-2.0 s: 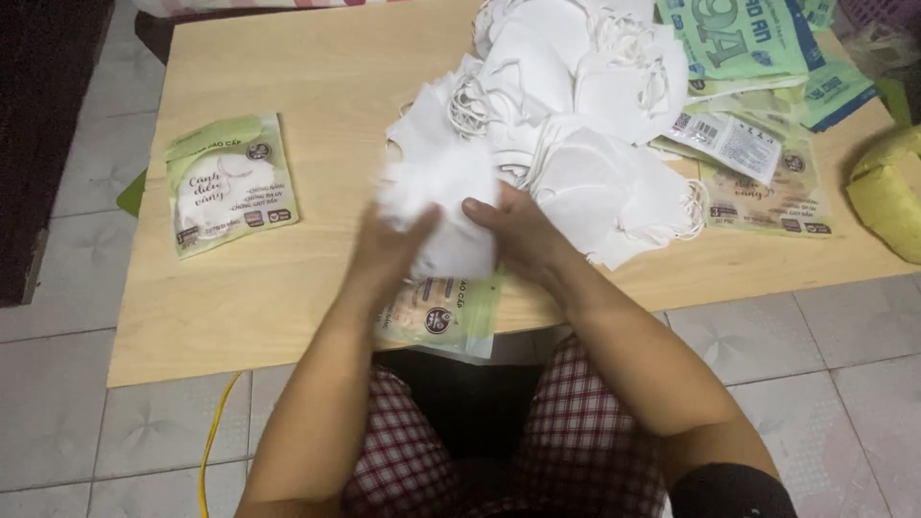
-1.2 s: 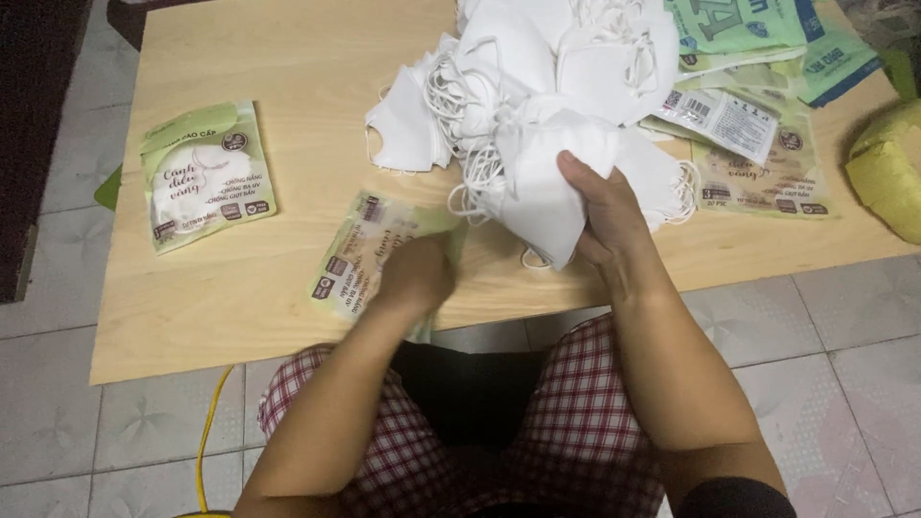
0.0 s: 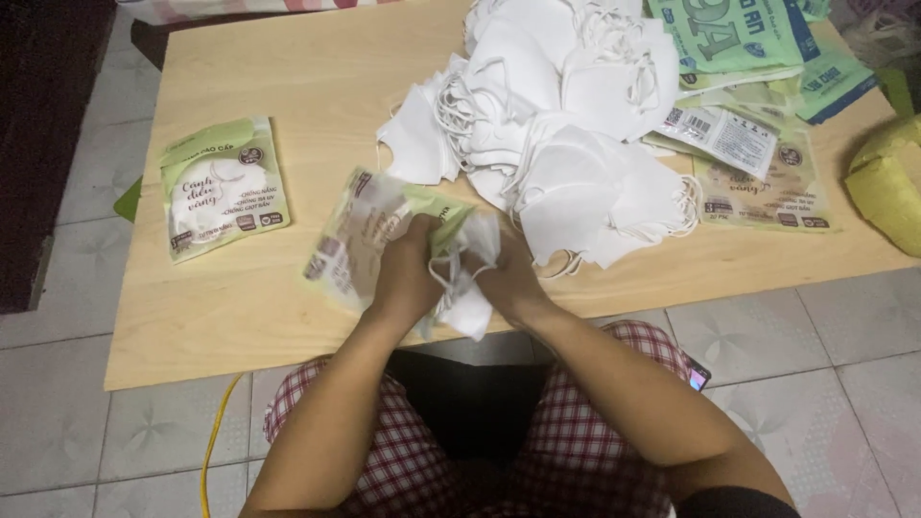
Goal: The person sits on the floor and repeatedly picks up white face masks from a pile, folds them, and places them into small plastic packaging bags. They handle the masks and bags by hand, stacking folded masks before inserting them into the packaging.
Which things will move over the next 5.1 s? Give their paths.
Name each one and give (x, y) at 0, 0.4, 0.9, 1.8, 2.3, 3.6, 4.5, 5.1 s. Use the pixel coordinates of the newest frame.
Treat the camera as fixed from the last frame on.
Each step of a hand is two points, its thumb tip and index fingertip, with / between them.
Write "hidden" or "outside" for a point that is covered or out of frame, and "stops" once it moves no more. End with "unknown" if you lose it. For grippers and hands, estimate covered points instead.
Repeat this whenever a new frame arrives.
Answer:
stack of white face masks: (468, 276) (434, 258) (415, 277) hidden hidden hidden hidden hidden
green and clear plastic mask bag: (381, 242) (406, 235) (436, 275) (227, 163) (276, 188) stops
stack of white face masks: hidden hidden hidden hidden hidden (450, 215) (477, 238) (466, 226)
white face mask: hidden hidden hidden hidden (571, 211) (539, 224) hidden hidden
left hand: (440, 258)/(440, 225) (464, 261)/(462, 215) (520, 318)/(517, 262) (227, 220)/(207, 193) (455, 236)/(448, 195) (422, 205)/(435, 193) (444, 219)/(455, 212) (433, 211)/(441, 203)
right hand: (454, 252)/(469, 219) (455, 259)/(458, 244) (461, 263)/(460, 248) (569, 182)/(573, 168) (578, 218)/(589, 191) (549, 204)/(549, 190) (532, 188)/(535, 172) (570, 160)/(576, 150)

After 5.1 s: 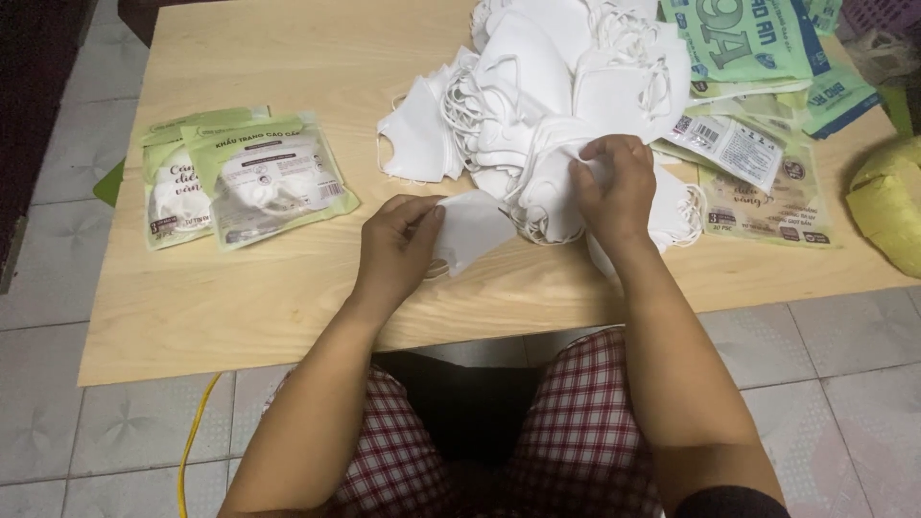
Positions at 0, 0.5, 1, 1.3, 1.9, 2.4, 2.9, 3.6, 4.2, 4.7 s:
stack of white face masks: (472, 230) (464, 246) (477, 260) (480, 252) (468, 240) (460, 234) (452, 226) (470, 260) (470, 246) (456, 232)
white face mask: (576, 180) (501, 269) (492, 266) hidden hidden hidden hidden hidden hidden hidden
white face mask: hidden hidden hidden (588, 174) (567, 182) (561, 185) (541, 231) (491, 266) hidden hidden
white face mask: hidden hidden hidden hidden hidden hidden hidden (586, 186) (569, 191) (552, 238)
left hand: (438, 213)/(448, 205) (447, 221)/(453, 212) (460, 232)/(465, 217) (456, 231)/(462, 216) (440, 221)/(444, 203) (434, 218)/(437, 203) (425, 215)/(430, 200) (457, 231)/(458, 215) (440, 228)/(444, 210) (428, 217)/(431, 200)
right hand: (580, 167)/(587, 158) (499, 251)/(502, 224) (481, 239)/(487, 220) (502, 213)/(508, 196) (567, 165)/(564, 153) (559, 185)/(557, 161) (544, 225)/(546, 195) (475, 238)/(480, 220) (574, 190)/(579, 154) (561, 222)/(560, 207)

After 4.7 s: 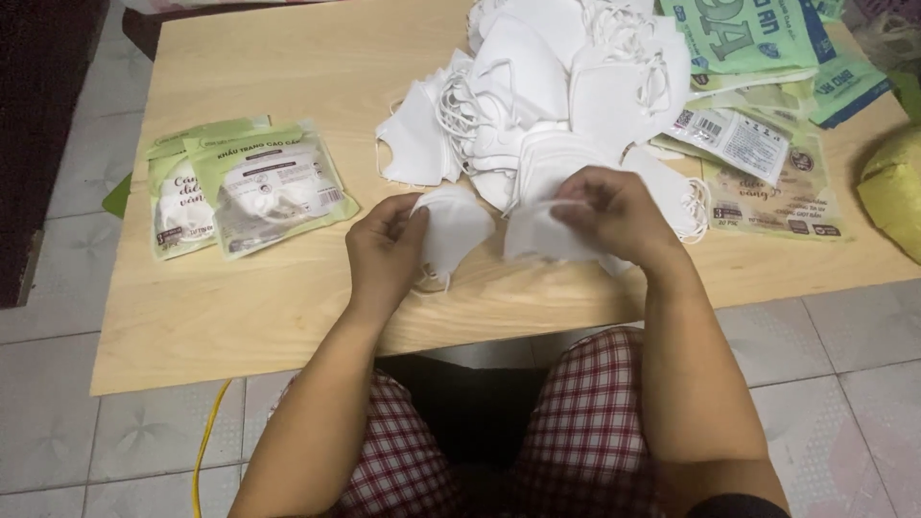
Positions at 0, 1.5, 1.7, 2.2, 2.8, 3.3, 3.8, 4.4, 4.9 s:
stack of white face masks: (452, 230) (401, 196) (409, 199) (417, 202) (453, 244) (463, 242) (454, 233) (442, 224) (464, 250)
white face mask: (550, 233) (472, 277) (469, 279) (467, 298) (459, 249) hidden hidden hidden hidden
white face mask: hidden (575, 188) (575, 188) (575, 188) (575, 188) (575, 188) (555, 184) (541, 213) (488, 263)
left hand: (424, 217)/(425, 200) (352, 185)/(342, 171) (363, 185)/(353, 171) (393, 195)/(390, 178) (425, 217)/(424, 198) (443, 220)/(437, 192) (425, 220)/(396, 168) (421, 216)/(419, 192) (444, 230)/(450, 210)
right hand: (559, 216)/(556, 201) (505, 310)/(490, 279) (498, 302)/(494, 297) (490, 279)/(481, 270) (486, 210)/(491, 211) (488, 208)/(491, 210) (555, 187)/(562, 149) (546, 209)/(553, 188) (477, 244)/(485, 218)

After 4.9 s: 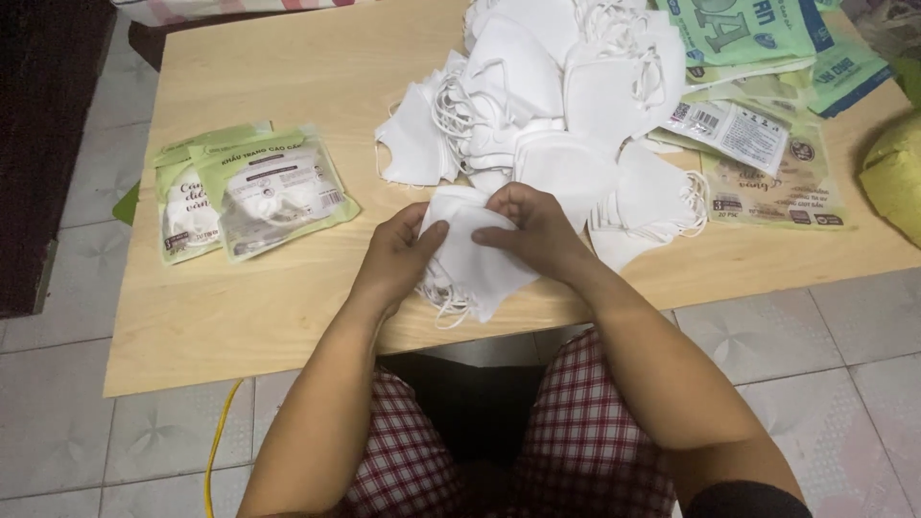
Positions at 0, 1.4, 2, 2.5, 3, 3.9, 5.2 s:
stack of white face masks: (463, 248) (433, 220) (463, 246) (457, 240) (459, 240) (439, 227) (455, 239)
white face mask: (570, 176) (523, 201) (483, 258) hidden hidden hidden hidden
white face mask: hidden hidden (556, 181) (556, 181) (541, 188) (516, 192) hidden
left hand: (443, 228)/(449, 209) (413, 216)/(411, 193) (437, 222)/(441, 208) (434, 228)/(432, 207) (432, 228)/(431, 207) (414, 218)/(410, 196) (426, 224)/(423, 205)
right hand: (477, 241)/(484, 216) (549, 190)/(552, 176) (488, 228)/(481, 214) (533, 185)/(532, 162) (556, 180)/(555, 170) (562, 165)/(563, 160) (547, 188)/(543, 163)

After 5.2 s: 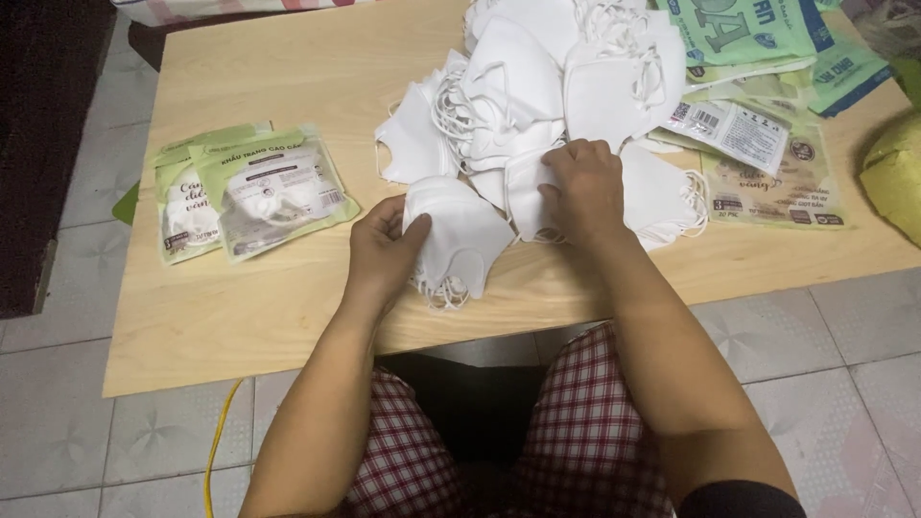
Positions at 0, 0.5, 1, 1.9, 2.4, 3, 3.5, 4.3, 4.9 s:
stack of white face masks: (458, 237) (444, 227) (466, 245) (429, 230) (434, 235) (435, 243) (449, 258) (447, 228) (439, 229)
white face mask: (535, 190) (528, 194) (481, 256) hidden hidden hidden hidden hidden hidden
left hand: (428, 222)/(426, 203) (416, 215)/(414, 195) (435, 222)/(431, 203) (391, 209)/(385, 200) (359, 174)/(398, 188) (383, 168)/(406, 182) (436, 225)/(432, 195) (397, 192)/(408, 205) (396, 191)/(427, 211)
right hand: (549, 186)/(545, 162) (549, 182)/(557, 168) (490, 236)/(487, 211) (470, 236)/(443, 195) (451, 267)/(465, 211) (442, 261)/(454, 217) (470, 276)/(465, 253) (502, 217)/(488, 182) (479, 222)/(467, 209)

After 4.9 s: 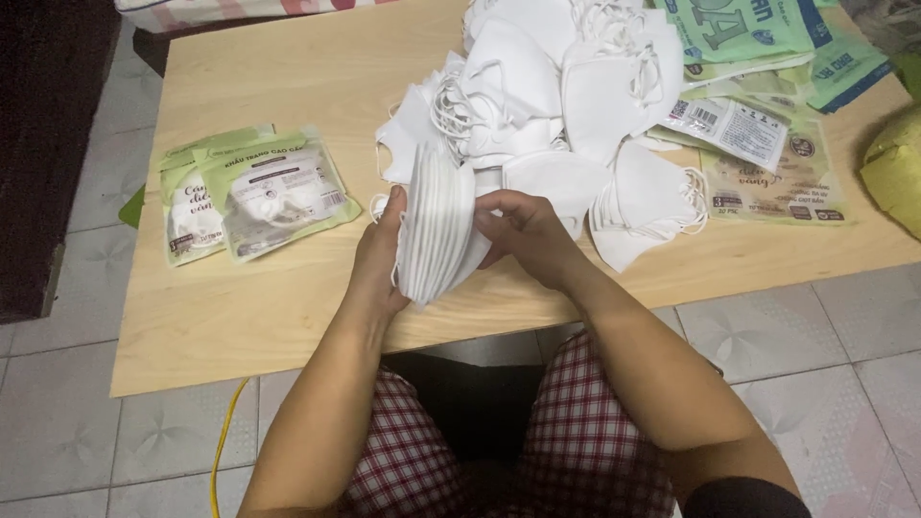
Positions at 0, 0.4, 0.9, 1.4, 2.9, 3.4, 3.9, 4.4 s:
stack of white face masks: (437, 226) (441, 228) (445, 230) (445, 230) (449, 234) stops
right hand: (477, 219)/(465, 206) (474, 224)/(467, 192) (485, 204)/(468, 204) (486, 208)/(468, 195) (484, 210)/(476, 180) (481, 215)/(473, 188) (486, 218)/(478, 187) (484, 216)/(482, 169)

